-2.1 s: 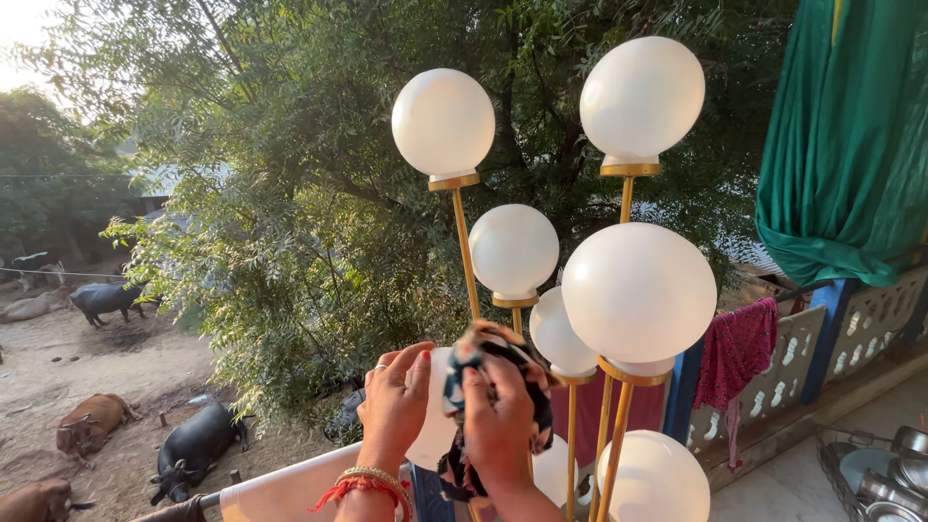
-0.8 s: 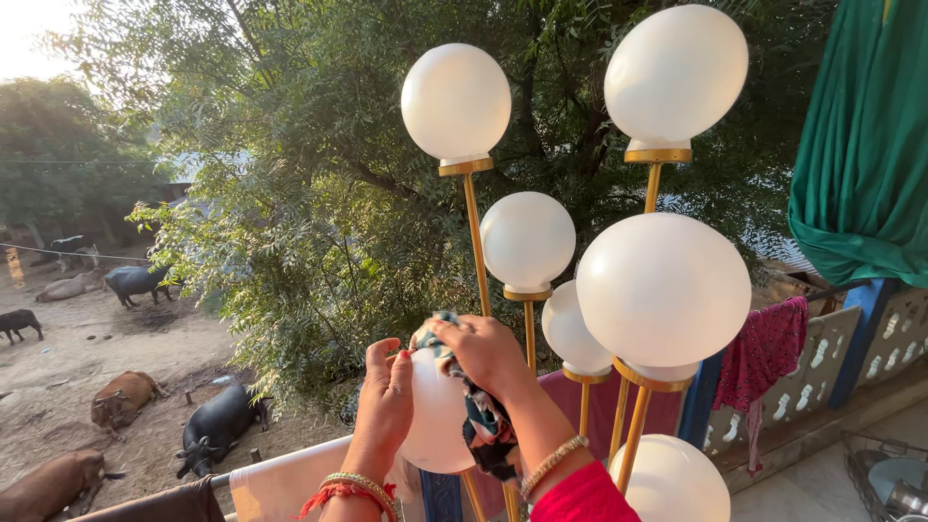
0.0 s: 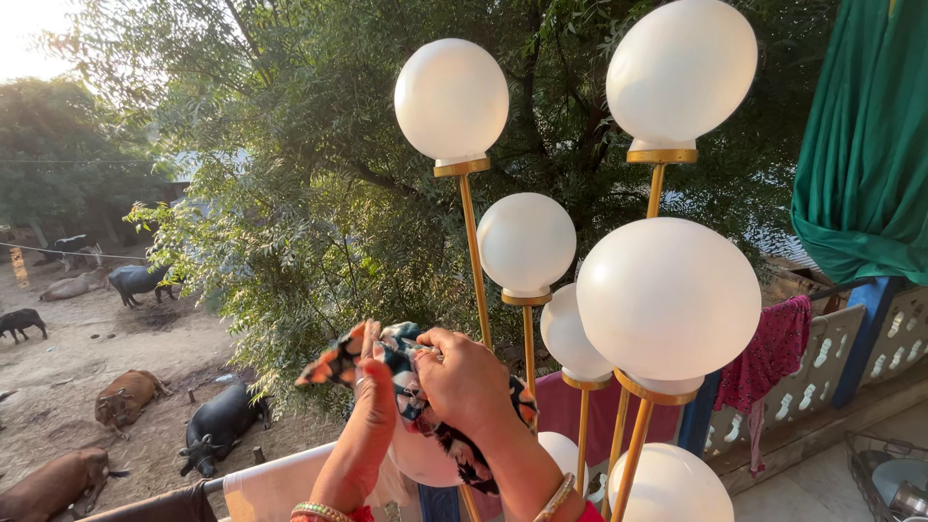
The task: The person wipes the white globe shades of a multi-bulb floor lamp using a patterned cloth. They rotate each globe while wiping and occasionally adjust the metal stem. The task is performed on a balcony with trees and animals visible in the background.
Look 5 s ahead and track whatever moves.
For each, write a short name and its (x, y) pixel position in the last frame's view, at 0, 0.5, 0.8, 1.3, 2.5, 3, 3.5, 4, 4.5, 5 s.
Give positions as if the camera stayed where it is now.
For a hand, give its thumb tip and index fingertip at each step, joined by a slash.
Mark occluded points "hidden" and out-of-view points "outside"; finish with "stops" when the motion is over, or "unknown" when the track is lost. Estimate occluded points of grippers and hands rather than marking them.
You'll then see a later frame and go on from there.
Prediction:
patterned cloth: (409, 380) (388, 362) (389, 365) (373, 388) (399, 406) (436, 353) (398, 403) (414, 386) (410, 401) (407, 379)
left hand: (373, 354)/(368, 328) (353, 370)/(333, 347) (416, 368)/(365, 360) (442, 402)/(422, 351) (444, 410)/(421, 385) (422, 341)/(421, 339) (449, 406)/(426, 379) (451, 390)/(428, 362) (478, 424)/(446, 380) (391, 384)/(406, 384)
right hand: (421, 354)/(425, 343) (442, 322)/(458, 328) (444, 337)/(451, 338) (453, 315)/(449, 359) (447, 335)/(457, 354) (463, 327)/(464, 353) (464, 340)/(464, 344) stops

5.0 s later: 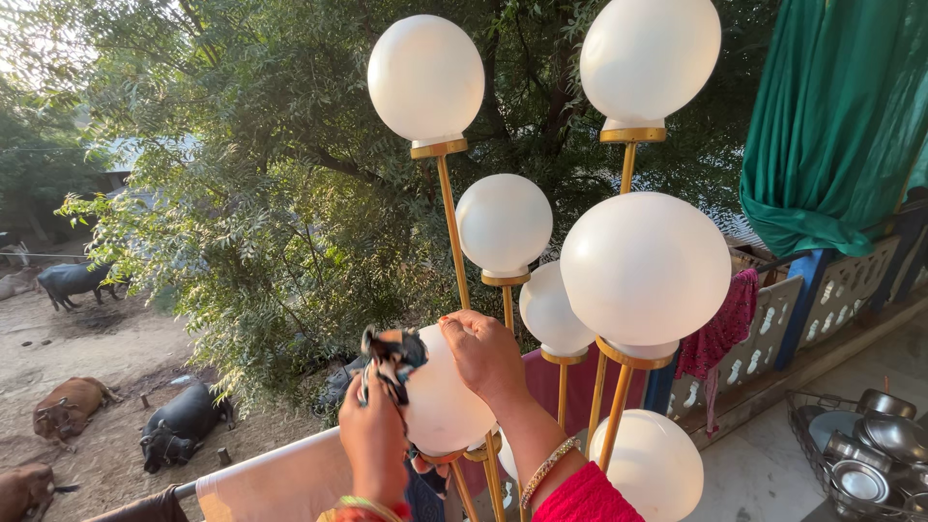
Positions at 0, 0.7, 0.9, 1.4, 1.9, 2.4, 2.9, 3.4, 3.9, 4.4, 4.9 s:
patterned cloth: (389, 362) (412, 337) (400, 375) (430, 330) (403, 389) (377, 411) (383, 354) (505, 324) (442, 358) (432, 363) (531, 364)
left hand: (373, 367)/(388, 367) (393, 327)/(408, 333) (386, 374)/(378, 368) (426, 315)/(432, 307) (390, 387)/(385, 373) (473, 427)/(422, 378) (432, 320)/(407, 304) (468, 276)/(451, 239) (451, 319)/(442, 331) (451, 344)/(435, 310) (437, 325)/(437, 330)
right hand: (447, 320)/(446, 323) (451, 319)/(446, 319) (448, 319)/(448, 321) (454, 323)/(449, 328) (439, 319)/(444, 330) (426, 323)/(438, 330) (446, 339)/(446, 325) (519, 309)/(513, 288) (475, 326)/(476, 323) (462, 325)/(463, 323) (539, 354)/(509, 356)

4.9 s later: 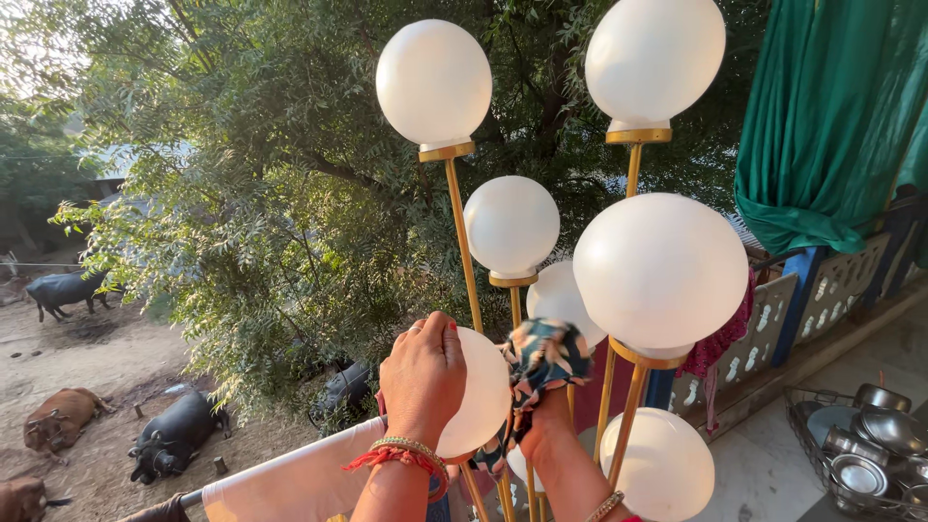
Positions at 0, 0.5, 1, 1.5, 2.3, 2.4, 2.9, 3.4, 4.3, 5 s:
patterned cloth: (539, 365) (484, 384) (495, 411) (481, 389) (488, 345) (507, 326) (480, 309) (424, 344) (454, 294) (411, 359)
left hand: (448, 327)/(448, 332) (457, 328)/(448, 322) (466, 331)/(462, 323) (461, 334)/(465, 321) (434, 328)/(429, 326) (431, 329)/(429, 329) (416, 333)/(418, 331) (437, 357)/(430, 325) (420, 344)/(393, 300) (429, 358)/(414, 338)
right hand: (547, 355)/(517, 358) (510, 348)/(500, 320) (496, 421)/(510, 383) (471, 407)/(482, 366) (493, 334)/(481, 329) (512, 324)/(489, 348) (472, 325)/(465, 334) (429, 297)/(429, 306) (474, 297)/(463, 320) (441, 322)/(436, 319)

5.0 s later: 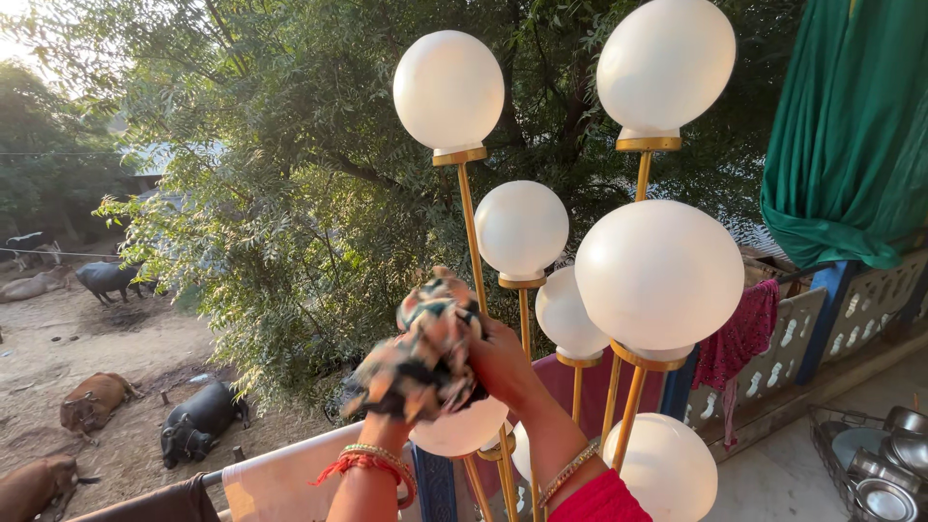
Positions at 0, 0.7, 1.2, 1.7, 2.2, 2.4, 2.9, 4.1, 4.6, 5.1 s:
patterned cloth: (423, 355) (401, 330) (433, 357) (400, 389) (436, 443) (442, 458) (450, 457) (458, 274) (466, 214) (474, 203)
left hand: (441, 356)/(428, 336) (400, 324)/(374, 313) (460, 340)/(425, 342) (448, 390)/(422, 365) (410, 422)/(414, 405) (410, 419)/(432, 421) (432, 386)/(444, 392) (487, 247)/(473, 237) (547, 221)/(515, 187) (558, 221)/(533, 179)
right hand: (454, 321)/(449, 318) (471, 321)/(480, 320) (460, 327)/(487, 311) (463, 318)/(462, 319) (450, 343)/(474, 317) (466, 363)/(499, 332) (471, 417)/(510, 381) (537, 265)/(535, 258) (526, 239)/(574, 223) (514, 237)/(570, 200)

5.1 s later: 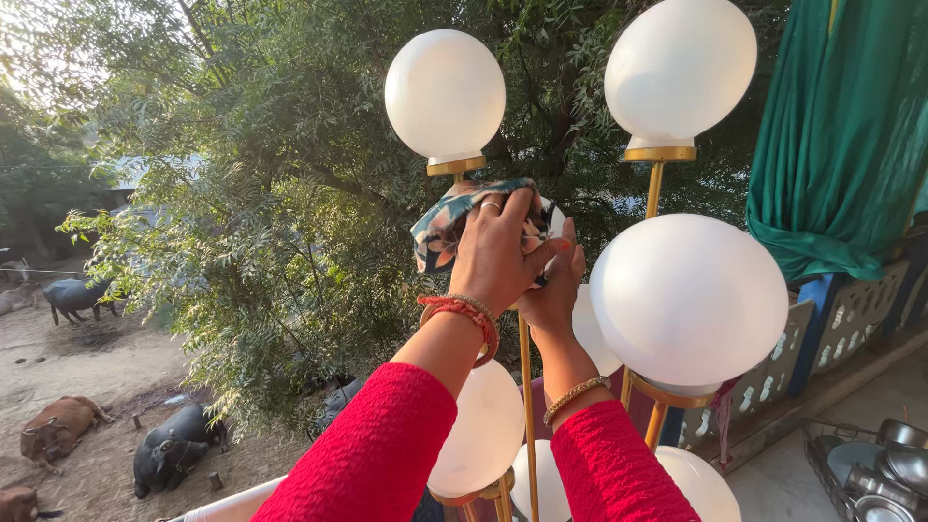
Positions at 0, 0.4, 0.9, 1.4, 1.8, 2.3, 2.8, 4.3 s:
patterned cloth: (471, 225) (475, 217) (483, 186) (513, 202) (526, 222) (549, 209) (532, 214) (538, 214)
left hand: (560, 243)/(533, 200) (544, 263)/(550, 218) (567, 230)/(546, 171) (579, 213)/(561, 201) (600, 246)/(561, 202) (565, 204)/(563, 199) (573, 211)/(545, 198) (573, 269)/(568, 213)
right hand: (510, 258)/(568, 219) (499, 259)/(556, 212) (499, 262)/(564, 219) (512, 276)/(581, 225) (603, 246)/(591, 223) (512, 283)/(581, 221) (518, 280)/(596, 222) (525, 282)/(591, 227)

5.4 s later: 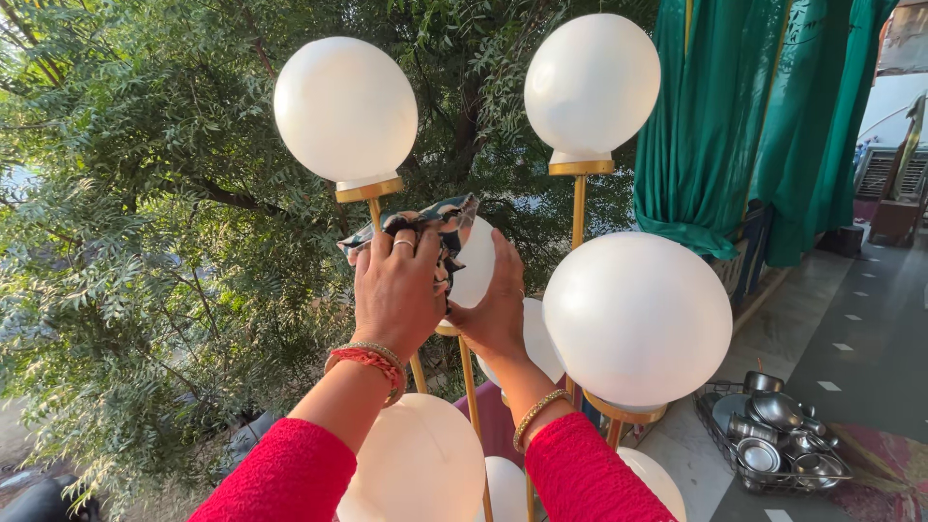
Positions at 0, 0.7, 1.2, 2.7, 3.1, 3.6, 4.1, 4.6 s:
patterned cloth: (428, 239) (428, 299) (385, 276) (389, 302) stops
white globe shade: (345, 110) (345, 110) (345, 110) (329, 100) (341, 99) (308, 97) (292, 102) (299, 104)
left hand: (438, 289)/(433, 226) (426, 283)/(410, 279) (374, 236)/(364, 262) (376, 189)/(361, 184) (374, 182)/(361, 187) (372, 184)/(357, 187) stops
right hand: (434, 302)/(497, 232) (442, 305)/(511, 233) (421, 317)/(508, 263) (305, 153)/(416, 81) (314, 119)/(415, 82) (296, 131)/(373, 64) (292, 173)/(363, 50) (324, 139)/(393, 112)

